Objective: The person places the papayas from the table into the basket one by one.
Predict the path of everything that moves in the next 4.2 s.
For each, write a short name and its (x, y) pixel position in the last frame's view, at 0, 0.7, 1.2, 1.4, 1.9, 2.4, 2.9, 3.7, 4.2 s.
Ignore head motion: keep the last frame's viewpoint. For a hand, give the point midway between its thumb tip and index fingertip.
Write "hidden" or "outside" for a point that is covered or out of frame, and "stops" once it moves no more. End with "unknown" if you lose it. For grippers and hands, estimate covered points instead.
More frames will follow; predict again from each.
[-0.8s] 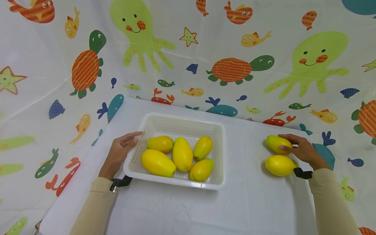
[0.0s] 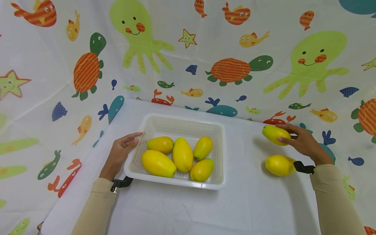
small yellow-green papaya: (277, 135) (261, 126) (246, 123) (240, 123) (221, 124) (207, 127) (200, 131) (195, 134) (193, 135)
right hand: (275, 133) (259, 124) (244, 121) (237, 121) (220, 122) (203, 126) (195, 131) (188, 136) (191, 136)

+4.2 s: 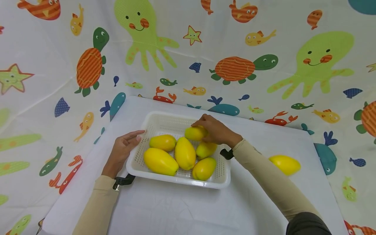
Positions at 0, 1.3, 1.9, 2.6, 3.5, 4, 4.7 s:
right hand: (193, 134) (190, 135) (204, 128) (252, 127) (292, 145) (286, 155) (281, 161)

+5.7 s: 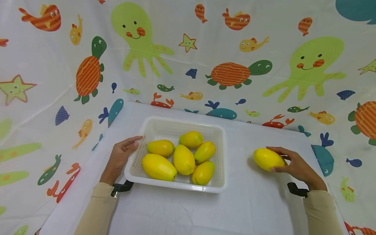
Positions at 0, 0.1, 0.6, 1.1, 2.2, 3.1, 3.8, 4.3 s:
large yellow papaya: (270, 160) (269, 159) (268, 150) (262, 142) (246, 134) (222, 123) (197, 125) (183, 128)
right hand: (266, 158) (265, 157) (264, 149) (259, 141) (241, 132) (218, 122) (193, 125) (178, 127)

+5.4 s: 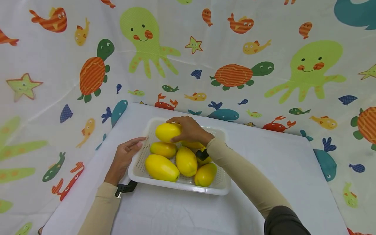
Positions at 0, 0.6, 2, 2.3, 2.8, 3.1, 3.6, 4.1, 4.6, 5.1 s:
small yellow-green papaya: (193, 143) (193, 143) (193, 143) (193, 143) (193, 143) (193, 143) (197, 140) (201, 141) (207, 141) (212, 142)
large yellow papaya: (170, 133) (170, 130) (173, 130) (173, 130) (173, 130) (173, 130) (174, 132) (179, 132) (185, 132) (191, 133)
white plastic basket: (181, 156) (181, 156) (181, 156) (181, 156) (181, 156) (181, 156) (184, 154) (190, 155) (197, 156) (203, 157)
left hand: (140, 141) (142, 140) (143, 139) (144, 139) (143, 141) (142, 141) (143, 142) (150, 142) (156, 142) (162, 142)
right hand: (165, 132) (164, 130) (185, 125) (203, 129) (222, 142) (222, 150) (224, 152) (230, 153) (236, 154) (241, 155)

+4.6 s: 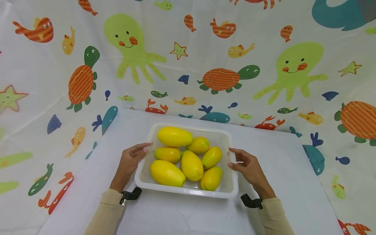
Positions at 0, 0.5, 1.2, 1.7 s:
small yellow-green papaya: (198, 145) (203, 145) (210, 147) (217, 149)
large yellow papaya: (175, 136) (181, 137) (188, 138) (196, 139)
white plastic basket: (188, 160) (194, 161) (203, 162) (210, 165)
left hand: (145, 147) (151, 147) (160, 148) (167, 149)
right hand: (226, 156) (231, 158) (240, 160) (247, 162)

